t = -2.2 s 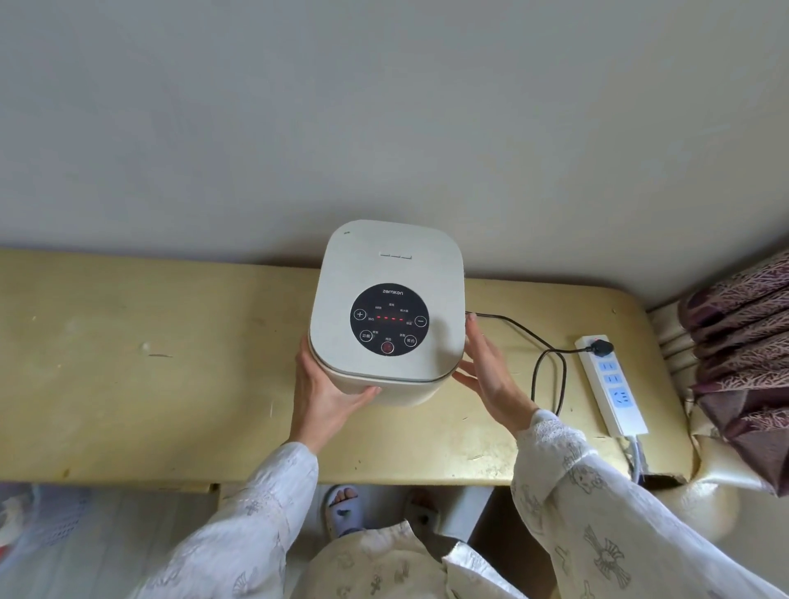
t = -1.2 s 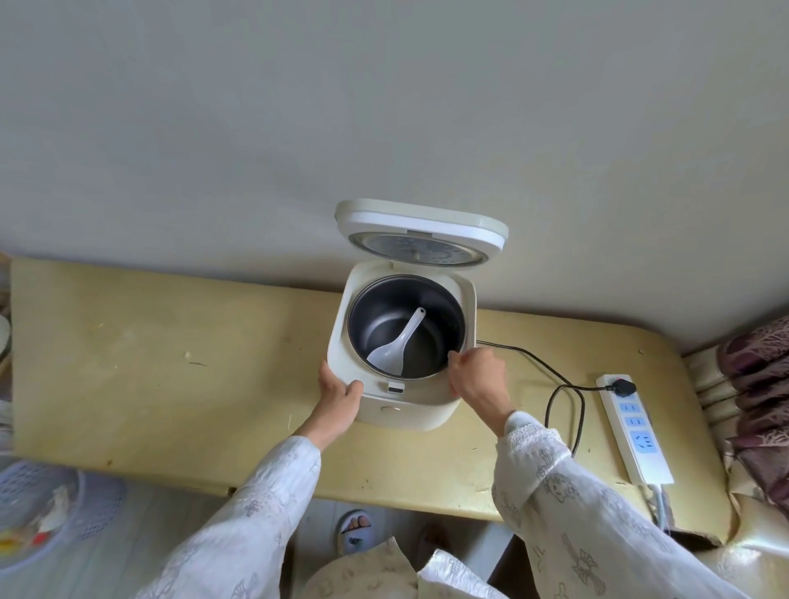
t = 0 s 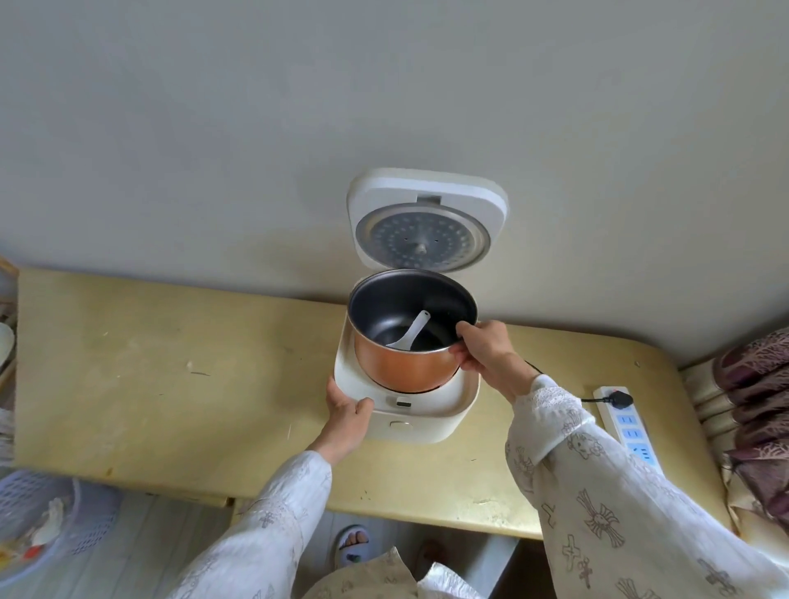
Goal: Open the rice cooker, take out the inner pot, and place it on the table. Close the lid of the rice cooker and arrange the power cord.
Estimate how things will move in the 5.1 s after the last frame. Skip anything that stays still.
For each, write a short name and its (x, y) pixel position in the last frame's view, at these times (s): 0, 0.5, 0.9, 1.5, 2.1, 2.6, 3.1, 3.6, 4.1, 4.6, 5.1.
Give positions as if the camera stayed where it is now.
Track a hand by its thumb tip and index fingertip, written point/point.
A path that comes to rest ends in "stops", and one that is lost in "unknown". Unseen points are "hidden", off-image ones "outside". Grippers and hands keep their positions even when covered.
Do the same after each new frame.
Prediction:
white rice cooker with hinged lid: (413, 324) (425, 317) (425, 317) (425, 317) (425, 317) (425, 317) (413, 316) (413, 312) (407, 341) (405, 348) (398, 347)
copper and black inner pot with rice paddle: (412, 329) (361, 321) (282, 338) (236, 362) (272, 327) (267, 317) stops
left hand: (366, 399)/(327, 375) (282, 331)/(307, 332) (224, 366)/(229, 355) (205, 406)/(198, 397) (234, 353)/(229, 342) (240, 363)/(232, 357) (312, 294)/(321, 281) (341, 222)/(328, 197) (331, 276)/(336, 263) (343, 366)/(333, 348) (342, 373)/(341, 341)
right hand: (461, 333)/(454, 344) (426, 332)/(422, 340) (345, 325)/(337, 332) (329, 351)/(345, 315) (331, 350)/(344, 306) (333, 352)/(347, 317) (482, 212)/(493, 211) (498, 195)/(503, 181) (474, 283)/(480, 300) (443, 383)/(460, 378) (458, 377)/(462, 385)

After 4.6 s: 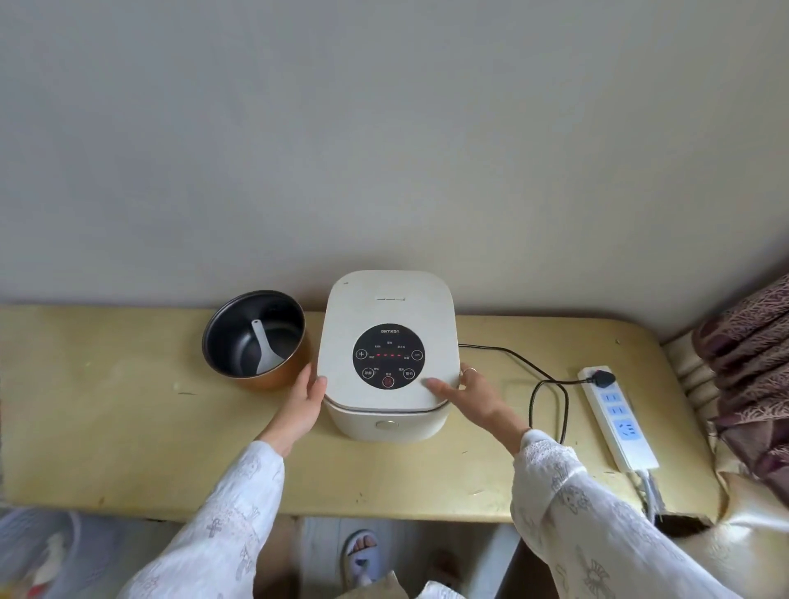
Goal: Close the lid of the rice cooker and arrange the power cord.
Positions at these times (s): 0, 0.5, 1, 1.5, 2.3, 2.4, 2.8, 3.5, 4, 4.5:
white rice cooker with hinged lid: (388, 352) (383, 351) (362, 336) stops
black power cord: (551, 380) (551, 380) (570, 369) (601, 319) (580, 268) (569, 273) (558, 271) (573, 291) (581, 283) (589, 280)
left hand: (324, 375)/(313, 358) (322, 382)/(320, 351) (460, 363)/(477, 347) (521, 382)/(540, 349) (495, 313)/(495, 312) (480, 316)/(482, 312) (476, 310)/(484, 300) (485, 317)/(507, 299) (514, 339)/(502, 325) (488, 364)/(496, 342)
right hand: (423, 382)/(440, 375) (436, 375)/(443, 382) (515, 417)/(523, 423) (612, 310)/(620, 301) (581, 308)/(565, 314) (578, 320)/(567, 330) (543, 346)/(540, 347) (621, 346)/(615, 330) (626, 340)/(622, 321) (552, 338)/(553, 317)

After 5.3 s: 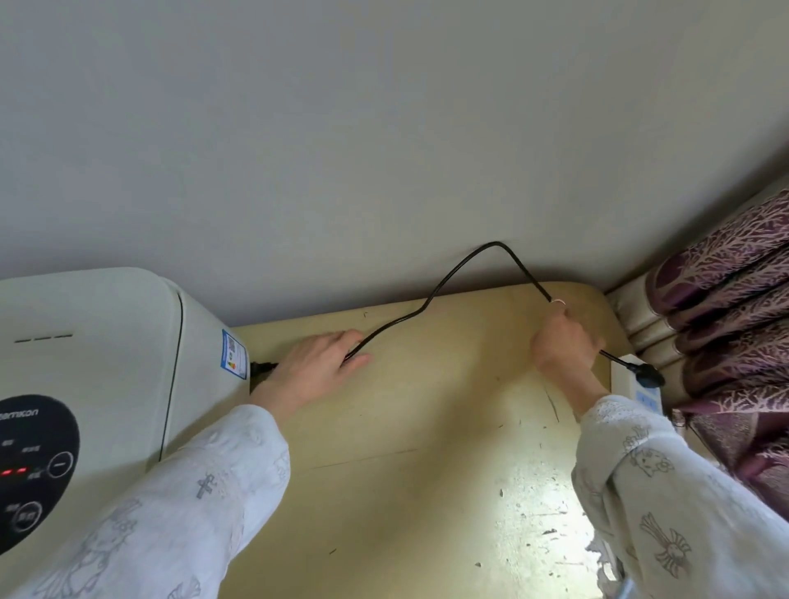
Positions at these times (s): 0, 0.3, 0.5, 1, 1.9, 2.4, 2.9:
white rice cooker with hinged lid: (92, 395) (92, 395) (92, 395) (92, 395) (92, 395) (92, 395) (129, 407)
black power cord: (475, 252) (467, 260) (468, 257) (461, 270) (446, 278) (456, 276) (456, 276)
left hand: (368, 355)/(362, 337) (341, 311)/(341, 306) (321, 304)/(325, 295) (321, 318)/(332, 302) (328, 320)/(334, 295) (169, 310)/(210, 294) outside
right hand: (555, 339)/(558, 307) (570, 333)/(551, 305) (557, 338)/(547, 304) (527, 316)/(513, 271) (491, 308)/(483, 279) (295, 387)/(306, 354) outside/(148, 423)

